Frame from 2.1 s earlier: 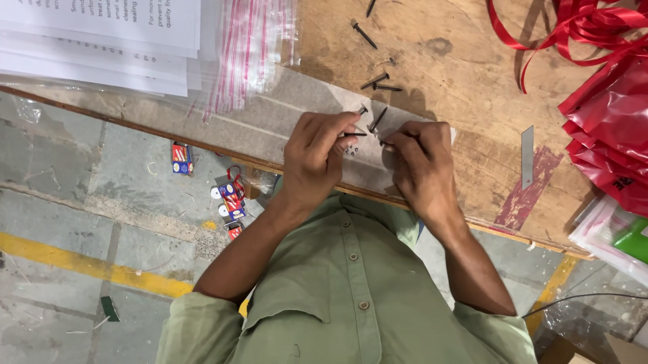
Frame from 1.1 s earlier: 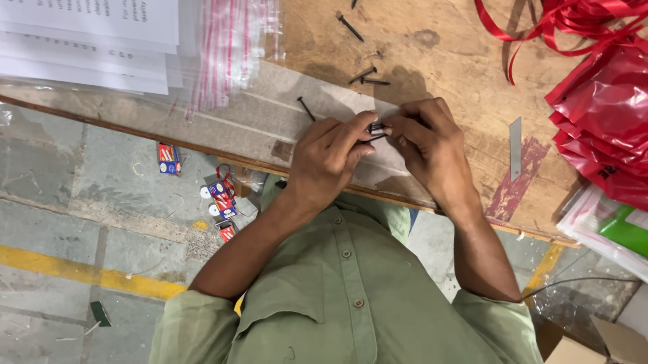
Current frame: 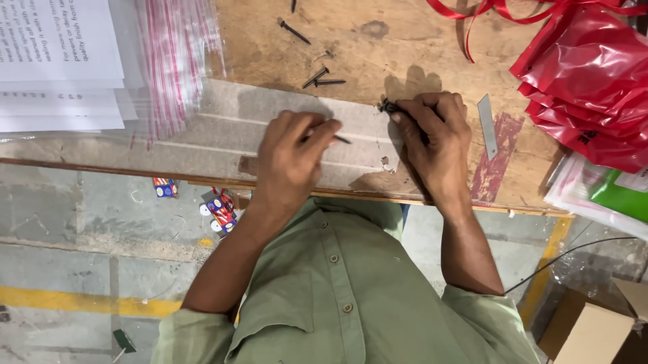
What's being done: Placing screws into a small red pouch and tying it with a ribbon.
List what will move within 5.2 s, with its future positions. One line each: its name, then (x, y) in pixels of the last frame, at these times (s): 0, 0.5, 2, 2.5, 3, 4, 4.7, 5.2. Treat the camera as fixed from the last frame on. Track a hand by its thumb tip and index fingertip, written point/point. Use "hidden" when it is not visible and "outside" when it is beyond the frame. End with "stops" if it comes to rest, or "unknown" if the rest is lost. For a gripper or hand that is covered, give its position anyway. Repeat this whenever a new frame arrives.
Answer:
black screw: (339, 139) (382, 116) hidden hidden hidden hidden hidden hidden
black screw: (295, 32) (295, 32) (295, 32) (295, 56) hidden hidden hidden hidden
black screw: (294, 5) (294, 5) (301, 13) (326, 47) (325, 52) (323, 62) (321, 54) (320, 49)
left hand: (327, 139)/(334, 121) (366, 128)/(364, 96) (304, 76)/outside (314, 69)/(320, 5) (333, 86)/(361, 16) (311, 89)/(321, 67) (335, 102)/(327, 81) (297, 40)/(315, 27)
right hand: (397, 118)/(403, 102) (388, 128)/(408, 85) (388, 130)/(398, 108) (388, 129)/(399, 108) (389, 126)/(398, 103) (398, 114)/(406, 98) stops

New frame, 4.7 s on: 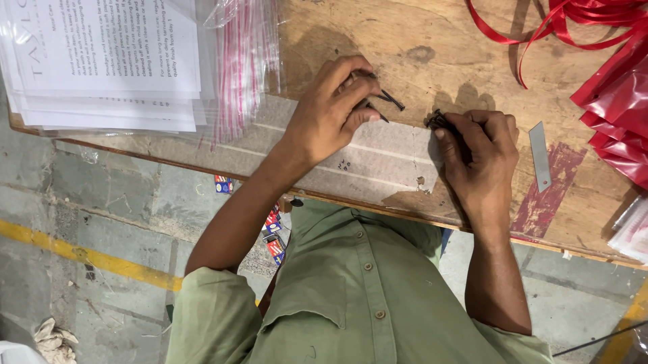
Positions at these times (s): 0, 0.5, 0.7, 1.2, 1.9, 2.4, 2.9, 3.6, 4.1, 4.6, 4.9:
bunch of black screws: (438, 121) (442, 120) (439, 118) (438, 119) (451, 106) (439, 124) (442, 128) (447, 122) stops
small cluster of black screws: (385, 102) (385, 102) (385, 102) (386, 97) (410, 124) (427, 126) hidden hidden hidden hidden hidden
left hand: (379, 119)/(374, 99) (350, 61)/(367, 50) (358, 67)/(373, 58) (380, 111)/(397, 81) (399, 136)/(412, 117) (427, 133)/(430, 119) (430, 128)/(432, 105) (418, 144)/(441, 124) (442, 138)/(439, 74) (463, 145)/(472, 82) (459, 140)/(463, 77)
right hand: (439, 134)/(449, 118) (442, 134)/(453, 118) (442, 131)/(450, 114) (438, 131)/(449, 113) (455, 113)/(462, 103) (438, 141)/(443, 107) (435, 138)/(453, 99) outside (494, 83)/(487, 69) outside outside

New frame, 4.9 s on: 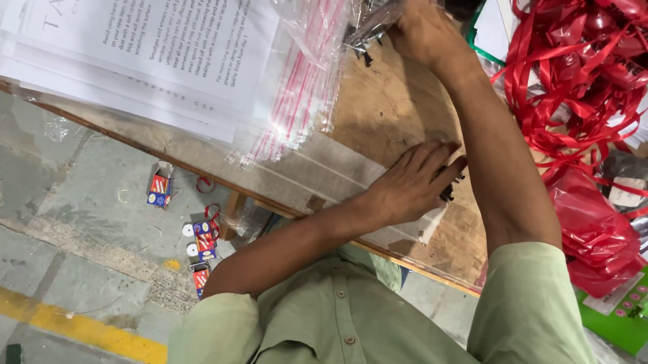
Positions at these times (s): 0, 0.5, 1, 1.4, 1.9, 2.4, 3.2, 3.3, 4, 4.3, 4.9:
bunch of black screws: (451, 186) (451, 186) (451, 186) (451, 186) (451, 186) (451, 186) (451, 168) (448, 166) (440, 169) stops
black screw: hidden (405, 38) (417, 78) (428, 69) (435, 61) hidden hidden hidden hidden hidden hidden
black screw: hidden (414, 44) (414, 44) (414, 44) (414, 44) (434, 75) hidden hidden hidden hidden hidden
left hand: (442, 203)/(464, 157) (445, 204)/(466, 159) (446, 202)/(466, 155) (445, 201)/(466, 154) (445, 199)/(464, 153) (443, 201)/(465, 156) (440, 189)/(463, 147) (439, 185)/(463, 147) (436, 184)/(458, 141) (433, 187)/(455, 144) (432, 198)/(449, 155)
right hand: (391, 30)/(383, 13) (414, 41)/(411, 33) (423, 84)/(419, 67) (420, 88)/(435, 59) (437, 71)/(444, 64) (432, 73)/(432, 64) (452, 186)/(466, 151) (450, 183)/(460, 156) (442, 190)/(467, 155) (445, 195)/(475, 158) (616, 233)/outside

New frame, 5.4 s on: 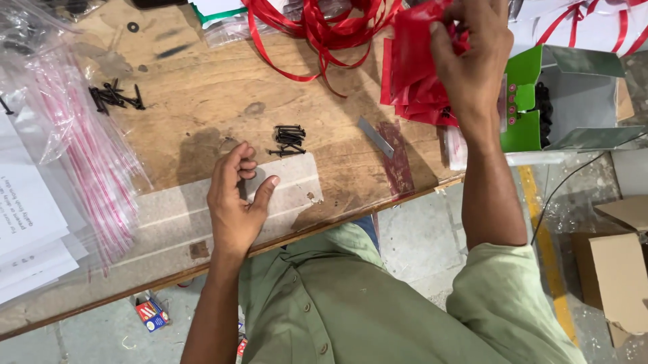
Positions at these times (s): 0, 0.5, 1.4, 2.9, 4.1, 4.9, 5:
small red plastic pouch: (420, 42) (226, 200) (198, 212) (222, 198) (209, 197) (217, 183) (217, 191)
bunch of black screws: (289, 140) (289, 140) (289, 140) (289, 125) hidden (241, 196) (235, 199)
left hand: (276, 179)/(245, 145) (169, 202)/(221, 175) (156, 209)/(173, 181) (147, 215)/(170, 182) (168, 196)/(206, 157) (202, 220)/(193, 161) (189, 231)/(189, 166)
right hand: (437, 31)/(446, 3) (281, 238)/(234, 230) (252, 256)/(236, 236) (280, 148)/(281, 136) (253, 219)/(204, 200) (275, 153)/(268, 139) (279, 151)/(274, 140)

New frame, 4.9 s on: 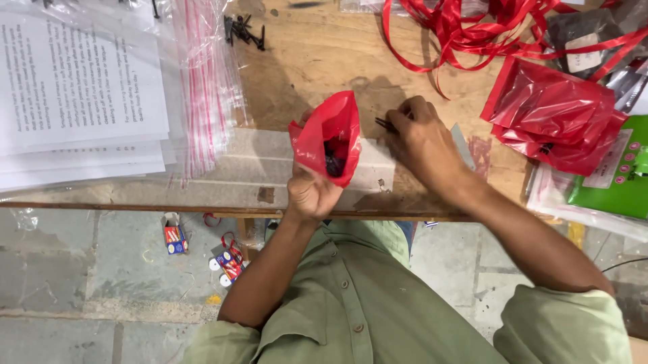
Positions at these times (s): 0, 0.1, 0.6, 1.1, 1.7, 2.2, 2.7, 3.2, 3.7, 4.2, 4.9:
small red plastic pouch: (327, 139) (325, 145) (337, 162) (323, 166) (332, 174) (348, 167) (381, 144) (386, 168) (378, 167) (377, 156) (376, 160)
bunch of black screws: (335, 160) (329, 160) (348, 167) hidden hidden hidden hidden hidden hidden hidden hidden
left hand: (307, 165)/(314, 109) (293, 170)/(311, 112) (271, 155)/(324, 115) (281, 165)/(326, 115) (289, 169)/(327, 113) (347, 173)/(347, 140) (362, 163)/(354, 141) (358, 172)/(369, 154) (365, 174)/(363, 144) (375, 169)/(367, 144) (352, 167)/(352, 118)
right hand: (386, 135)/(386, 119) (387, 135)/(388, 123) (403, 145)/(409, 134) (347, 186)/(338, 155) (336, 159)/(300, 123) (365, 197)/(359, 129) (380, 163)/(380, 129) (382, 176)/(376, 152) (380, 180)/(373, 155) (378, 161)/(377, 146) (390, 203)/(425, 169)

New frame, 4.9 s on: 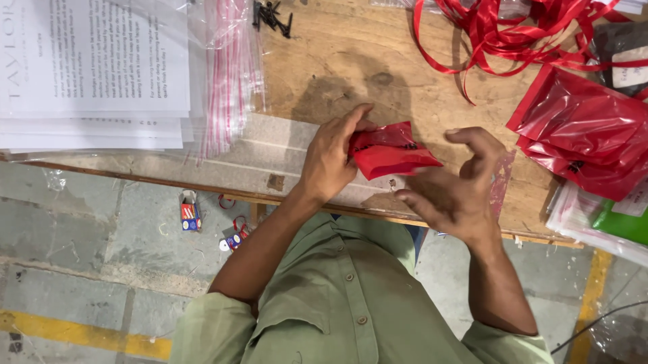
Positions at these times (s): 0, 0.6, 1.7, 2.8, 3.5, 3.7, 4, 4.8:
small red plastic pouch: (391, 152) (395, 152) (392, 153) (398, 142) (427, 147) (416, 148) (406, 162) (404, 154)
left hand: (365, 158)/(369, 106) (360, 160)/(367, 106) (372, 167)/(379, 127) (379, 155)/(371, 116) (381, 148)/(391, 132) (372, 147)/(391, 127) (380, 166)/(394, 121) (383, 158)/(391, 132)
right hand: (401, 195)/(440, 162) (392, 195)/(405, 177) (417, 169)/(412, 149) (433, 143)/(423, 140) (473, 119)/(473, 114) (439, 168)/(446, 105) (414, 174)/(411, 129) (410, 165)/(416, 139)

